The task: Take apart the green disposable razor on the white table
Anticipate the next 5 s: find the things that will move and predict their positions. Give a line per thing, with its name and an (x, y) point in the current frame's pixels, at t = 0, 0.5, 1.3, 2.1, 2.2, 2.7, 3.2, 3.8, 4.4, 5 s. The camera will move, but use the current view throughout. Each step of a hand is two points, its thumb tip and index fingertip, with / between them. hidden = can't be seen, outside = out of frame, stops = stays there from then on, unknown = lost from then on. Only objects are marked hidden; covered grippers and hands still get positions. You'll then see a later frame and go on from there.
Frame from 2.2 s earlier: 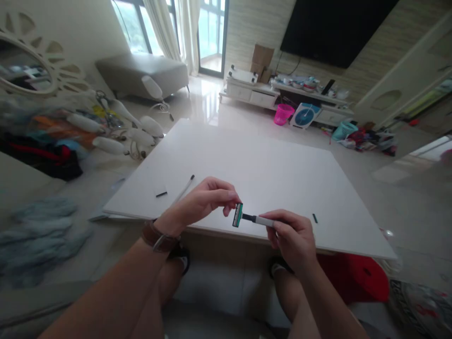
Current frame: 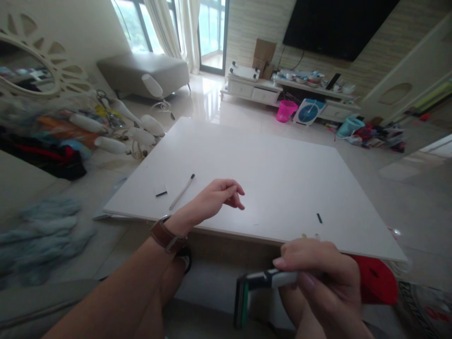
grey and black razor handle: (280, 279) (272, 229) (279, 222) (280, 286) (280, 296) (266, 234) (287, 289) (272, 207) (273, 204) (282, 208)
green razor blade cartridge: (242, 301) (245, 222) (254, 213) (231, 297) (227, 312) (240, 228) (243, 289) (254, 191) (256, 189) (266, 186)
left hand: (241, 192)/(242, 197) (244, 194)/(242, 206) (244, 217)/(246, 226) (250, 215)/(257, 214) (254, 211)/(255, 214) (226, 213)/(246, 206) (245, 197)/(249, 206) (242, 196)/(253, 192) (241, 195)/(252, 190) (215, 183)/(223, 175)
right hand: (296, 266)/(279, 261) (287, 230)/(273, 226) (292, 223)/(282, 219) unknown

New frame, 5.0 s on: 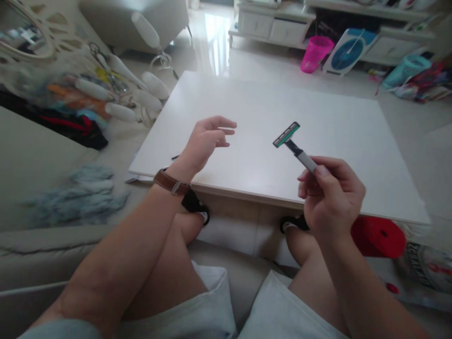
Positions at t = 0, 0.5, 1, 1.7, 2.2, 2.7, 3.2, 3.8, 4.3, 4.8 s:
grey and black razor handle: (304, 158) (309, 155) (317, 147) (322, 144) (321, 144) (318, 147) (321, 145) (300, 147) (259, 137) (270, 150)
green razor blade cartridge: (286, 135) (292, 129) (313, 113) (329, 115) (329, 115) (324, 118) (326, 116) (285, 123) (270, 131) (279, 147)
right hand: (319, 165)/(308, 160) (320, 163)/(315, 157) (316, 154)/(315, 146) (316, 153)/(317, 143) (316, 154)/(315, 144) (315, 154)/(315, 146) (316, 154)/(315, 144) (292, 154)/(285, 148) (281, 152)/(272, 152) (285, 149)/(282, 152)

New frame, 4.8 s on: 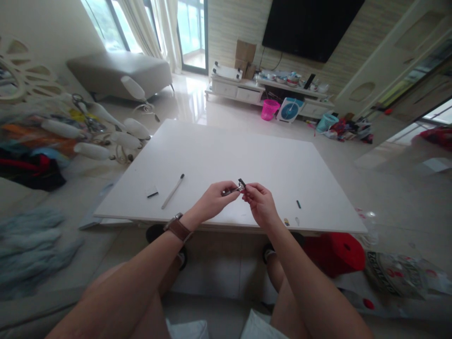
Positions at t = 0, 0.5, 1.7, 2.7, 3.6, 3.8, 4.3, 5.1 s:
grey and black razor handle: (230, 190) (236, 192) (223, 192) (222, 198) (224, 201) (224, 200) (220, 200) (215, 201)
green razor blade cartridge: (242, 184) (244, 185) (253, 181) (267, 186) (271, 188) (273, 189) (283, 196) (277, 188)
left hand: (241, 192)/(240, 197) (243, 192)/(240, 200) (221, 196)/(225, 196) (212, 220)/(216, 221) unknown
right hand: (246, 186)/(246, 187) (247, 186)/(247, 187) (255, 184)/(256, 185) (270, 188)/(270, 189) (275, 190)/(275, 191) (277, 190)/(276, 191) (286, 197)/(285, 198) (281, 190)/(280, 192)

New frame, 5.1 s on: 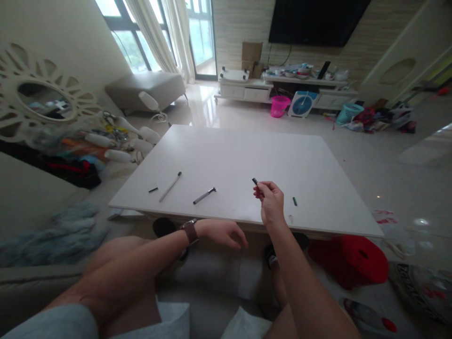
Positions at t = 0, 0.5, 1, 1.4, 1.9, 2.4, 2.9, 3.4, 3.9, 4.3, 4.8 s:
green razor blade cartridge: (255, 182) (238, 180) (229, 178) (221, 179) (220, 183) (219, 187) (220, 186) (215, 183) (213, 184) stops
beige toothbrush with dark bristles: (170, 186) (172, 184) (190, 173) (213, 171) (217, 183) (243, 182) (234, 185) (229, 180) (225, 185) (236, 181) (221, 190)
left hand: (237, 240)/(246, 239) (175, 193)/(172, 187) (192, 180)/(195, 179) (223, 179)/(223, 181) (222, 197)/(220, 202) (217, 189)/(218, 189) (220, 191)/(219, 192) (216, 184)/(215, 187) (214, 184)/(213, 186) stops
right hand: (258, 184)/(259, 186) (241, 181)/(242, 183) (232, 180)/(233, 182) (222, 180)/(225, 182) (216, 182)/(214, 184) (240, 173)/(240, 177) (223, 183)/(223, 184) (226, 177)/(221, 185) (225, 182)/(226, 190) (231, 180)/(230, 186) (224, 189)/(223, 196)

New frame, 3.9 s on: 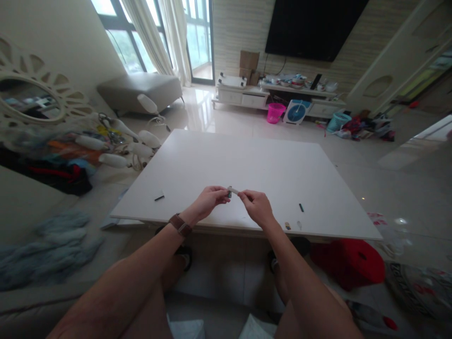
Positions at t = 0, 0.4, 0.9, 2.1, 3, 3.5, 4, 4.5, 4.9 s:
beige toothbrush with dark bristles: (242, 194) (251, 189) (239, 199) (239, 197) (235, 208) (236, 200) (236, 202) (246, 196) (241, 201)
right hand: (242, 190)/(240, 198) (247, 188)/(245, 194) (241, 198)/(238, 204) (241, 198)/(238, 204) (239, 204)/(239, 212) (239, 200)/(239, 208) (239, 201)/(240, 211) (247, 194)/(249, 204) (248, 195)/(253, 206)

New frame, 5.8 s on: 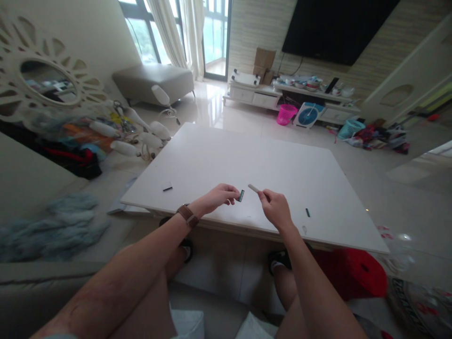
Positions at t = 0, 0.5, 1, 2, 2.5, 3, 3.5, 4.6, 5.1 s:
beige toothbrush with dark bristles: (261, 194) (264, 192) (265, 194) (253, 207) (252, 207) (255, 199) (252, 204) (253, 200) (251, 211)
right hand: (257, 194)/(261, 206) (261, 190)/(261, 202) (261, 194)/(264, 205) (251, 204)/(257, 214) (249, 204)/(254, 215) (251, 200)/(254, 211) (250, 202)/(254, 213) (253, 201)/(259, 213) (250, 207)/(255, 218)

